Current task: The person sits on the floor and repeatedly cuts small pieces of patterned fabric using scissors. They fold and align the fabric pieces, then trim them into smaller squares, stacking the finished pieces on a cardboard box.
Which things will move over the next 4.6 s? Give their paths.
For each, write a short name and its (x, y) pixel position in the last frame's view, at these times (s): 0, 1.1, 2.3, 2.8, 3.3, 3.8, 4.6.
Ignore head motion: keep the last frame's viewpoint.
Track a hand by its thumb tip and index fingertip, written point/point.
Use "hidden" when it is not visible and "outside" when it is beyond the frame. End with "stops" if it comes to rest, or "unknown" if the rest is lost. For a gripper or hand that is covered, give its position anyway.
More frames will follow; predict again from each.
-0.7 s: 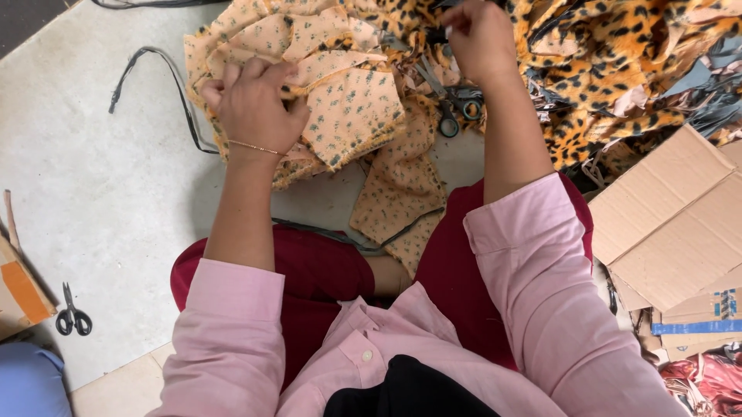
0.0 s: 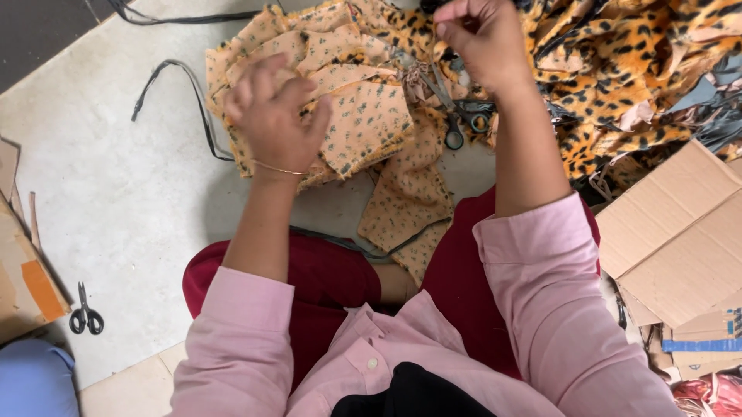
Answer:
narrow peach patterned fabric strip: hidden (294, 67) (324, 56) (324, 56) hidden hidden hidden
leopard-print fabric piece with peach backing: hidden hidden (405, 12) (410, 15) (328, 45) (287, 56) (332, 49)
left hand: (333, 93)/(316, 87) (257, 92)/(253, 63) (281, 71)/(270, 59) (404, 62)/outside (281, 52)/(283, 60) (235, 61)/(209, 63) (345, 69)/outside
right hand: (437, 21)/(435, 20) (343, 42)/(340, 30) (440, 47)/(421, 16) outside (377, 15)/outside (351, 46)/(333, 32) (331, 98)/outside

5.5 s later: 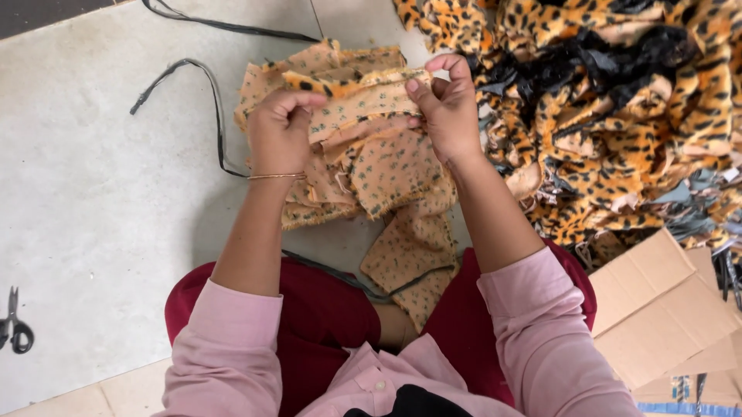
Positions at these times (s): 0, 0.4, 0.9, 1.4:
leopard-print fabric piece with peach backing: (357, 100) (329, 78) stops
left hand: (306, 101)/(320, 98) (284, 85)/(285, 55) (309, 89)/(304, 53) (339, 109)/(327, 66)
right hand: (410, 80)/(426, 71) (385, 63)/(368, 52) (363, 69)/(358, 49) (336, 108)/(338, 72)

